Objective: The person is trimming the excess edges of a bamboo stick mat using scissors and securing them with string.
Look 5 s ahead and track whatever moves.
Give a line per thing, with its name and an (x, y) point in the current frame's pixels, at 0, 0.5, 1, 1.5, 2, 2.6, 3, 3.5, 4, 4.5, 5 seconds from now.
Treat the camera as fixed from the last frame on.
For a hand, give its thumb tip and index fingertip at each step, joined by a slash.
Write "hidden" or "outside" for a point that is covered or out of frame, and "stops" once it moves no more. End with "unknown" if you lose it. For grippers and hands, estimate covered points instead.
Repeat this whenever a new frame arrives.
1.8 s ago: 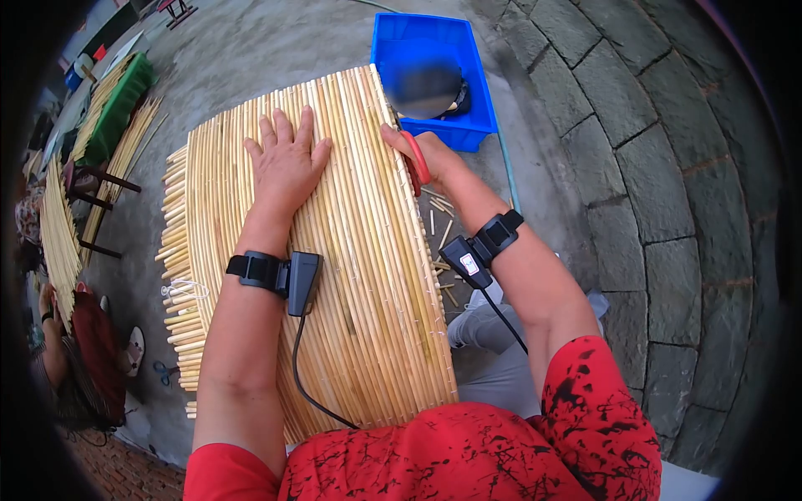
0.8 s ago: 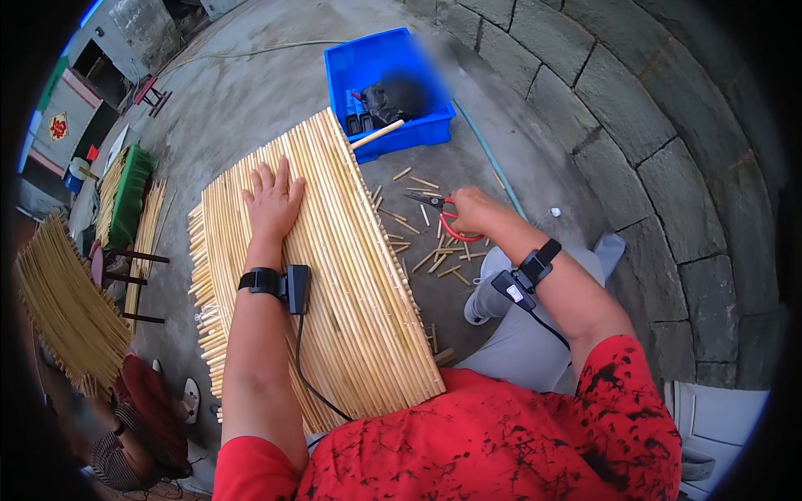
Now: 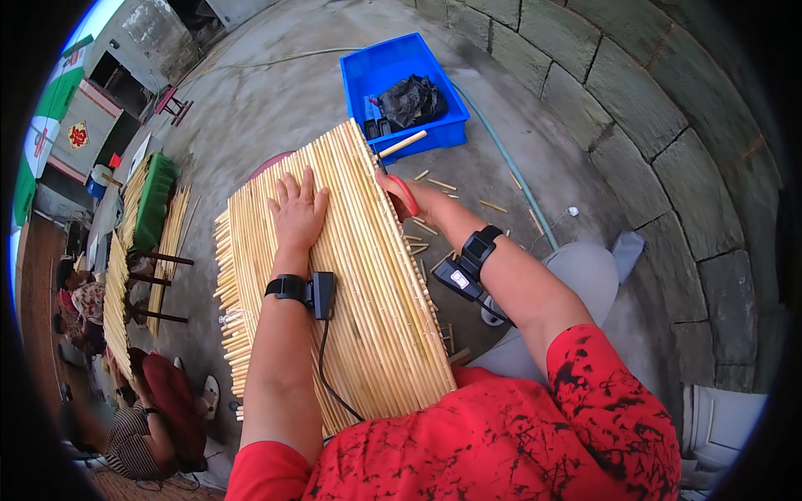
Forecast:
bamboo stick mat: (328, 266) (333, 267) (336, 268) hidden hidden (336, 271) (336, 268) (322, 271) (321, 278) (318, 272) (174, 184)
red-handled scissors: (397, 192) (395, 189) (395, 194) (394, 190) (391, 187) (391, 186) (401, 188) (464, 272) (469, 274) (474, 275) (480, 276)
right hand: (375, 171)/(369, 205) (368, 176)/(370, 190) (368, 175)/(370, 197) (369, 170)/(368, 196) (365, 168)/(371, 196) (362, 168)/(369, 192) (383, 174)/(388, 199) (467, 281)/(470, 275) (445, 245)/(454, 246) (364, 205)/(361, 210) (355, 133)/(370, 115)

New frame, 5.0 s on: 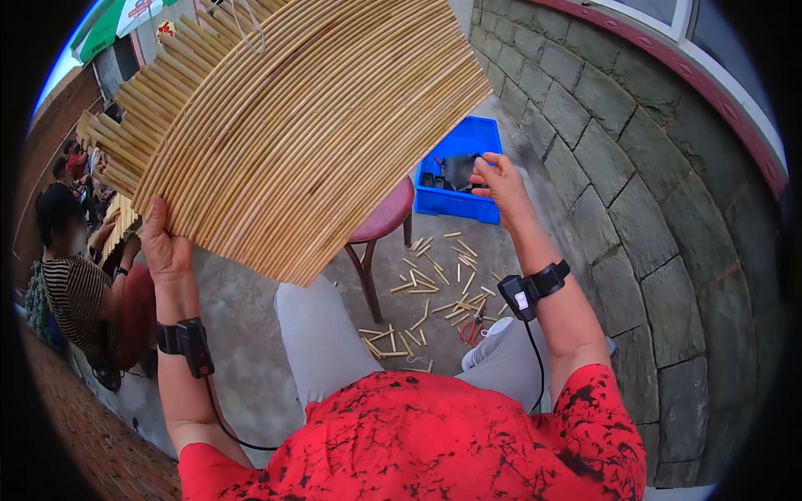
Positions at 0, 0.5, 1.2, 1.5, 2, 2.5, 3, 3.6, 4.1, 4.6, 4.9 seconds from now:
bamboo stick mat: (294, 119) (346, 132) (351, 134) (389, 183) (362, 208) (360, 224) (372, 219) (358, 228) stops
left hand: (155, 202)/(163, 182) (183, 141)/(187, 123) (178, 112)/(185, 103) (211, 130)/(226, 133) (255, 237)/(256, 236) (235, 258)/(252, 262) (253, 276)/(258, 269) (335, 321)/(346, 317) (303, 305)/(333, 307) (302, 302)/(332, 298) (302, 301)/(333, 297)
right hand: (475, 159)/(480, 156) (481, 136)/(502, 108) (508, 112)/(508, 100) (541, 140)/(532, 140) (478, 194)/(470, 198) (487, 214)/(463, 226) (501, 216)/(477, 227) (487, 241)/(482, 252) (476, 259)/(468, 282) (519, 252)/(503, 303) (504, 259)/(501, 305)

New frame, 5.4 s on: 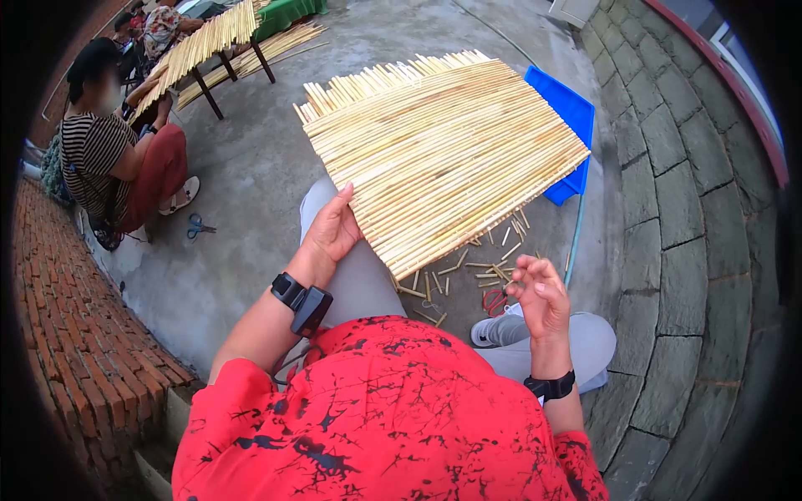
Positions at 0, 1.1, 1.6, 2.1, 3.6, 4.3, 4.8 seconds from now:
bamboo stick mat: (439, 150) (445, 158) (445, 155) (457, 162) (444, 151) (435, 143) (435, 143)
white string: (477, 73) (477, 73) (477, 73) (477, 73) (350, 237) (318, 330) (523, 320)
left hand: (348, 183)/(371, 178) (312, 223)/(353, 215) (331, 223)/(341, 210) (359, 236)/(367, 230) (260, 274)/(272, 285) (235, 448)/(259, 438) (460, 360)/(478, 393)
right hand: (538, 285)/(533, 270) (536, 242)/(526, 230) (562, 252)/(549, 241) (565, 249)/(539, 232) (558, 223)/(553, 214) (545, 200)/(525, 211) (442, 369)/(422, 356)

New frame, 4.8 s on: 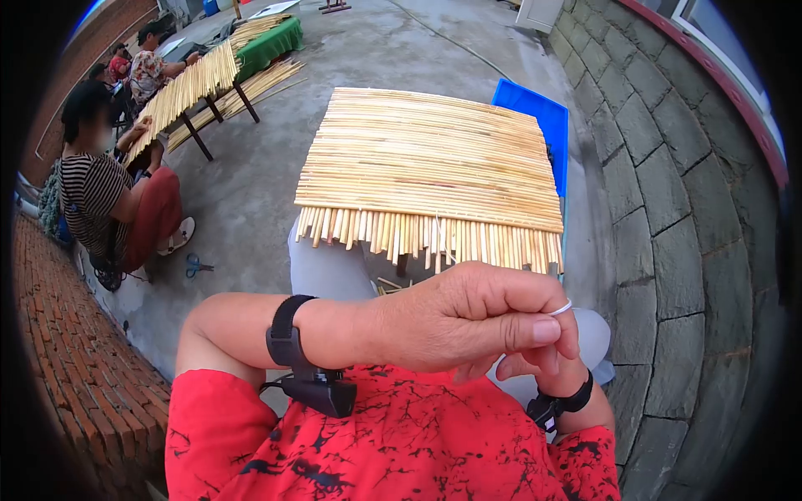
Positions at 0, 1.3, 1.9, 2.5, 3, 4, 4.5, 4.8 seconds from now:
bamboo stick mat: (430, 165) (430, 165) (414, 173) (410, 175) (405, 181) (430, 57) (421, 44) (399, 52)
red-handled scissors: (500, 309) (500, 309) (500, 309) (496, 306) (493, 306) (559, 224) (618, 213) (630, 180)
white string: (559, 309) (441, 198) (386, 144) (386, 144) (386, 144) hidden hidden hidden
left hand: (550, 329)/(556, 356) (422, 171)/(415, 145) (391, 225)/(433, 194) (407, 261)/(435, 240) (406, 252)/(428, 239) (425, 14)/outside outside outside
right hand: (500, 363)/(479, 357) (557, 219)/(556, 211) (549, 253)/(551, 267) (501, 307)/(501, 309) (499, 305)/(501, 307) (552, 223)/(559, 220) (601, 196)/(606, 198) (616, 160)/(616, 161)

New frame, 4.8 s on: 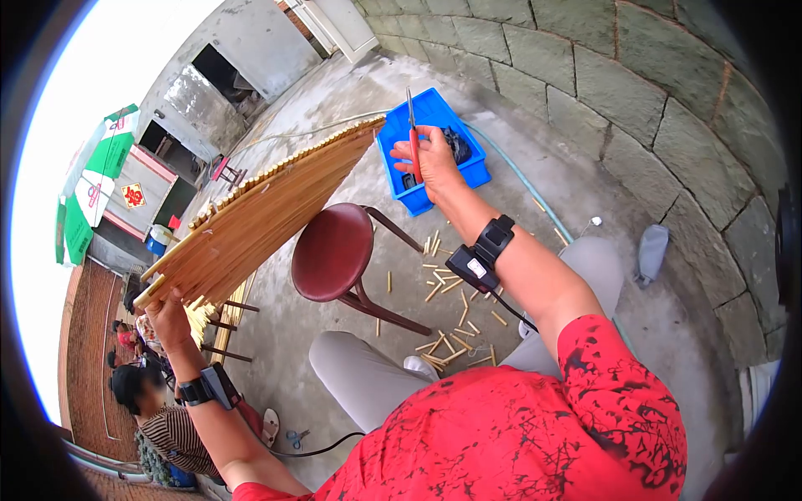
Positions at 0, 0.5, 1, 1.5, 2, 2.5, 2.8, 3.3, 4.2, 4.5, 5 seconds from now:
bamboo stick mat: (257, 223) (247, 221) (250, 244) (306, 336) (322, 351) stops
red-handled scissors: (415, 144) (380, 143) (400, 212) (422, 302) (470, 320) (465, 342) (450, 342) (450, 342) (453, 345) stops
left hand: (172, 289)/(167, 276) (152, 271)/(141, 254) (149, 165)/(145, 156) (208, 260)/(207, 251) (228, 278)/(228, 271) stops
right hand: (398, 142)/(412, 132) (380, 153)/(388, 129) (395, 218)/(407, 196) (424, 308)/(421, 286) (474, 328)/(480, 317) (465, 365)/(467, 335) (453, 370)/(455, 332) (451, 372)/(453, 332) (451, 367)/(464, 342) (445, 372)/(461, 338) (447, 373)/(467, 346)

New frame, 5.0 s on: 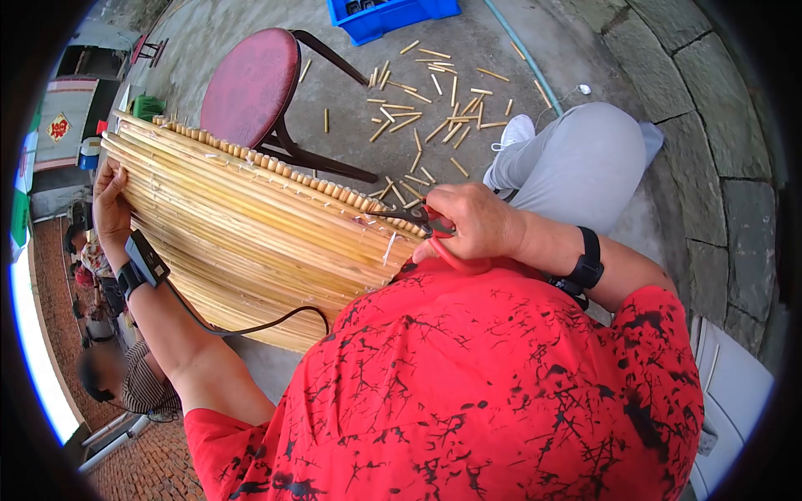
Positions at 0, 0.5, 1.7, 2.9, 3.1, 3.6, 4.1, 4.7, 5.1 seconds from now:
red-handled scissors: (429, 225) (427, 226) (426, 228) (421, 231) (425, 238) (420, 229) (418, 226) (423, 241) (416, 225)
left hand: (122, 170)/(122, 166) (123, 167)/(123, 160) (121, 163)/(126, 148) stops
right hand: (418, 261)/(445, 220) (421, 268)/(440, 216) (415, 270)/(441, 225) (412, 274)/(438, 231) (416, 277)/(443, 239) (407, 273)/(430, 227) (409, 273)/(430, 224) (411, 281)/(442, 244) (402, 273)/(421, 215)

